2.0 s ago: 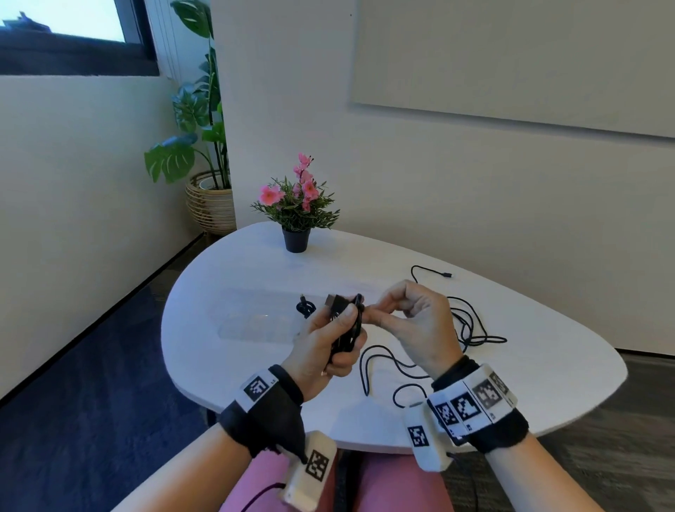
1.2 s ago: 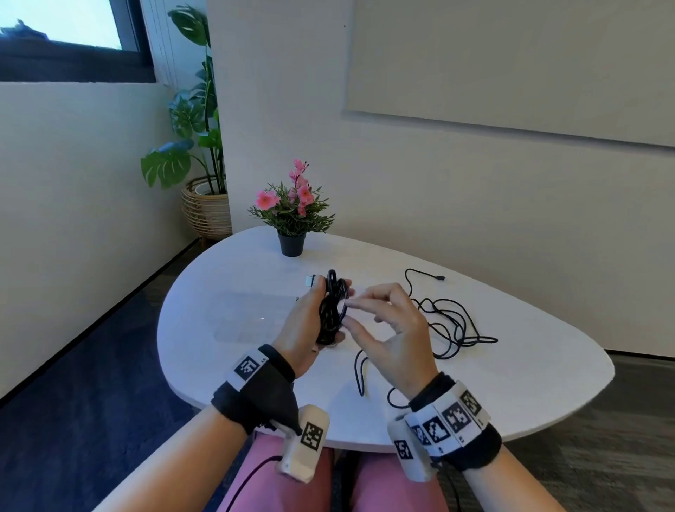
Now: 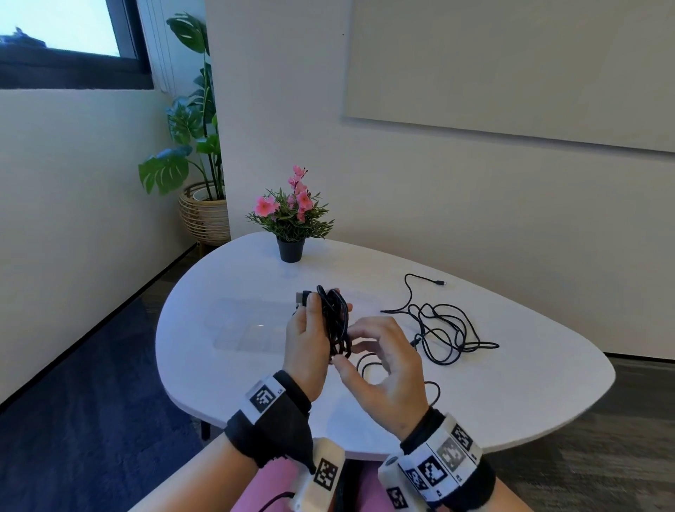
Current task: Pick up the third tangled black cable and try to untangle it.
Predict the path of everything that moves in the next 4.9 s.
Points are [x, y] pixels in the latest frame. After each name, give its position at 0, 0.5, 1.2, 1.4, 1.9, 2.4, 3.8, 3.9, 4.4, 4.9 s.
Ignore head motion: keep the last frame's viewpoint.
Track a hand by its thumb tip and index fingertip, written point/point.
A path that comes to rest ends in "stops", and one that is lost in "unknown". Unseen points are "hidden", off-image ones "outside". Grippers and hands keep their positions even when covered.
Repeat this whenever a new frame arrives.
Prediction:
thick black HDMI cable: [334, 320] [335, 328] [314, 317] [310, 317] [307, 324] [311, 328] [319, 317] [341, 313] [336, 311] [337, 326]
left hand: [314, 292]/[343, 294] [319, 301]/[332, 289] [322, 309]/[330, 306] [310, 304]/[309, 307] [312, 303]/[326, 296] [320, 312]/[335, 313] [316, 294]/[309, 316] [335, 304]/[340, 310] [311, 281]/[322, 294] [318, 296]/[327, 299]
right hand: [336, 355]/[346, 334] [337, 341]/[336, 328] [329, 344]/[335, 312] [332, 356]/[341, 324] [343, 337]/[343, 329] [385, 302]/[371, 300] [409, 302]/[410, 294] [362, 327]/[365, 297] [355, 303]/[355, 301] [355, 311]/[356, 307]

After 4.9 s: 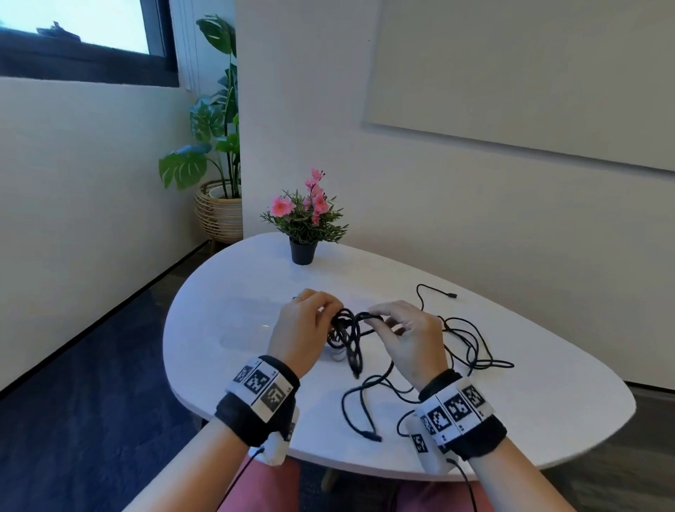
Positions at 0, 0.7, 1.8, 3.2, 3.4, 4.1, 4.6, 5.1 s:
thick black HDMI cable: [349, 333] [365, 349] [359, 326] [359, 330] [363, 326] [390, 307] [385, 352] [351, 311]
left hand: [331, 301]/[340, 304] [353, 334]/[358, 328] [347, 315]/[352, 308] [263, 278]/[279, 281] [277, 271]/[294, 275] [246, 320]/[251, 324] [302, 315]/[308, 332] [296, 277]/[319, 287]
right hand: [368, 318]/[370, 314] [378, 329]/[377, 323] [355, 332]/[358, 310] [442, 301]/[434, 308] [450, 288]/[440, 292] [503, 298]/[501, 298] [460, 320]/[464, 299] [354, 319]/[352, 316]

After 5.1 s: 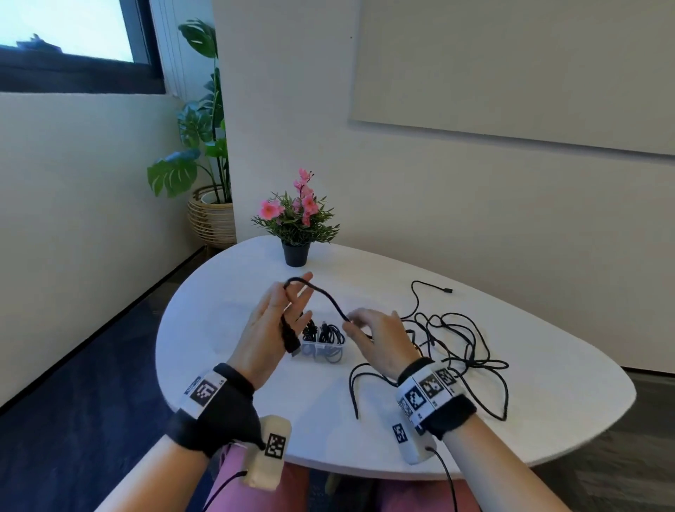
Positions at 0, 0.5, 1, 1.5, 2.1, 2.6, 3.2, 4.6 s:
thick black HDMI cable: [340, 312] [307, 362] [336, 342] [286, 299] [309, 335] [298, 311] [251, 302] [278, 312]
left hand: [280, 282]/[305, 290] [280, 281]/[291, 293] [360, 376]/[347, 365] [262, 276]/[280, 288] [283, 283]/[298, 323] [308, 290]/[317, 310] [232, 265]/[255, 279] [268, 278]/[283, 285]
right hand: [344, 320]/[343, 318] [323, 369]/[314, 362] [350, 342]/[367, 327] [355, 331]/[347, 350] [346, 325]/[345, 324] [355, 309]/[361, 332] [319, 360]/[308, 345] [326, 372]/[328, 384]

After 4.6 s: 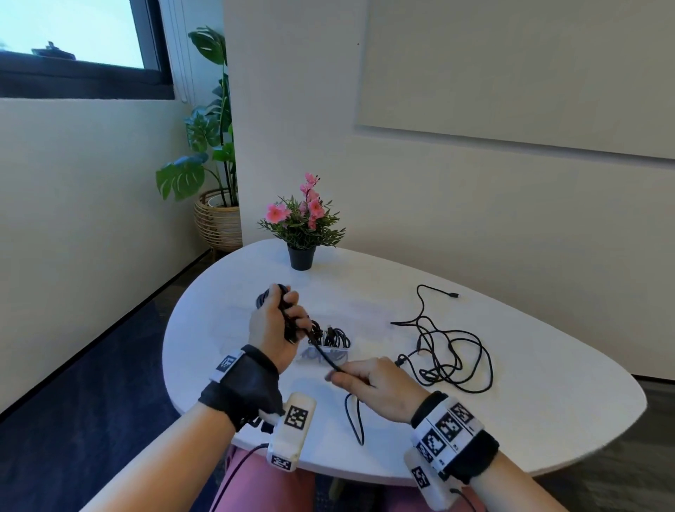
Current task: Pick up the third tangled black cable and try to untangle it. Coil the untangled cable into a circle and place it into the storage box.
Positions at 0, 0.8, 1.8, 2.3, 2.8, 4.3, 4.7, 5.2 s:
thick black HDMI cable: [285, 315] [333, 341] [292, 336] [287, 324] [283, 332] [279, 339] [287, 340] [285, 345]
left hand: [275, 281]/[289, 288] [344, 316]/[353, 341] [305, 321]/[303, 310] [292, 312]/[285, 300] [272, 323]/[281, 316] [271, 330]/[280, 322] [284, 371]/[281, 315] [260, 370]/[263, 353]
right hand: [332, 376]/[334, 388] [358, 322]/[345, 314] [308, 329]/[304, 342] [291, 320]/[286, 334] [290, 321]/[285, 312] [269, 353]/[279, 352] [280, 350]/[290, 351] [263, 362]/[283, 343]

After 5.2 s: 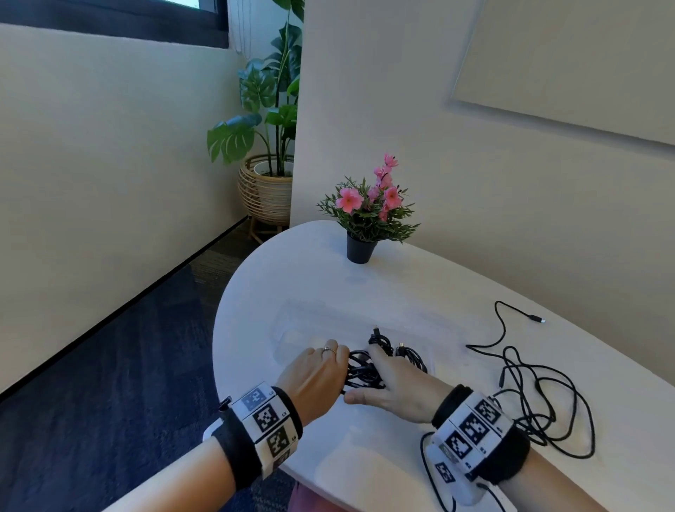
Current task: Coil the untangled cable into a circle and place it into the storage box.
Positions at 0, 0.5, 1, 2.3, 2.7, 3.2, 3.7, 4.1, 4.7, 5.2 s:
thick black HDMI cable: [361, 371] [359, 353] [352, 335] [352, 340] [347, 342] [356, 349] [358, 347] [356, 350] [353, 351] [359, 357]
left hand: [326, 392]/[331, 373] [353, 363]/[351, 327] [327, 370]/[334, 349] [330, 336]/[331, 347] [342, 330]/[347, 321] [344, 332]/[345, 337] [363, 345]/[343, 351] [357, 349]/[342, 348] [352, 342]/[344, 349] [357, 340]/[350, 343]
right hand: [341, 396]/[359, 368] [355, 362]/[366, 354] [348, 337]/[367, 329] [363, 342]/[361, 345] [355, 340]/[356, 341] [365, 341]/[360, 342] [367, 345]/[361, 341] [361, 342]/[365, 336] stops

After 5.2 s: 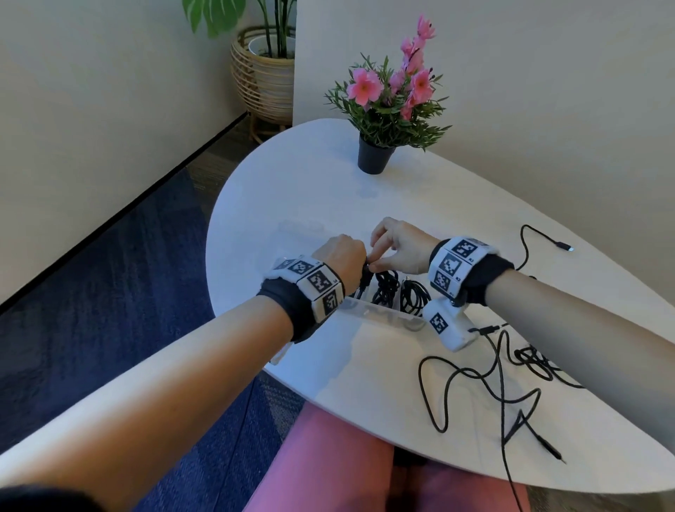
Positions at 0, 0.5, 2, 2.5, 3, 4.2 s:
thick black HDMI cable: [363, 281] [347, 286] [341, 296] [333, 297] stops
left hand: [361, 263]/[353, 265] [357, 280]/[356, 257] [343, 282]/[338, 282] [341, 295]/[317, 280] [326, 291]/[318, 287] [327, 291]/[323, 284]
right hand: [367, 271]/[371, 256] [358, 277]/[359, 270] [345, 277]/[350, 271] [340, 284]/[346, 276] [330, 287]/[347, 273] [354, 288]/[348, 279]

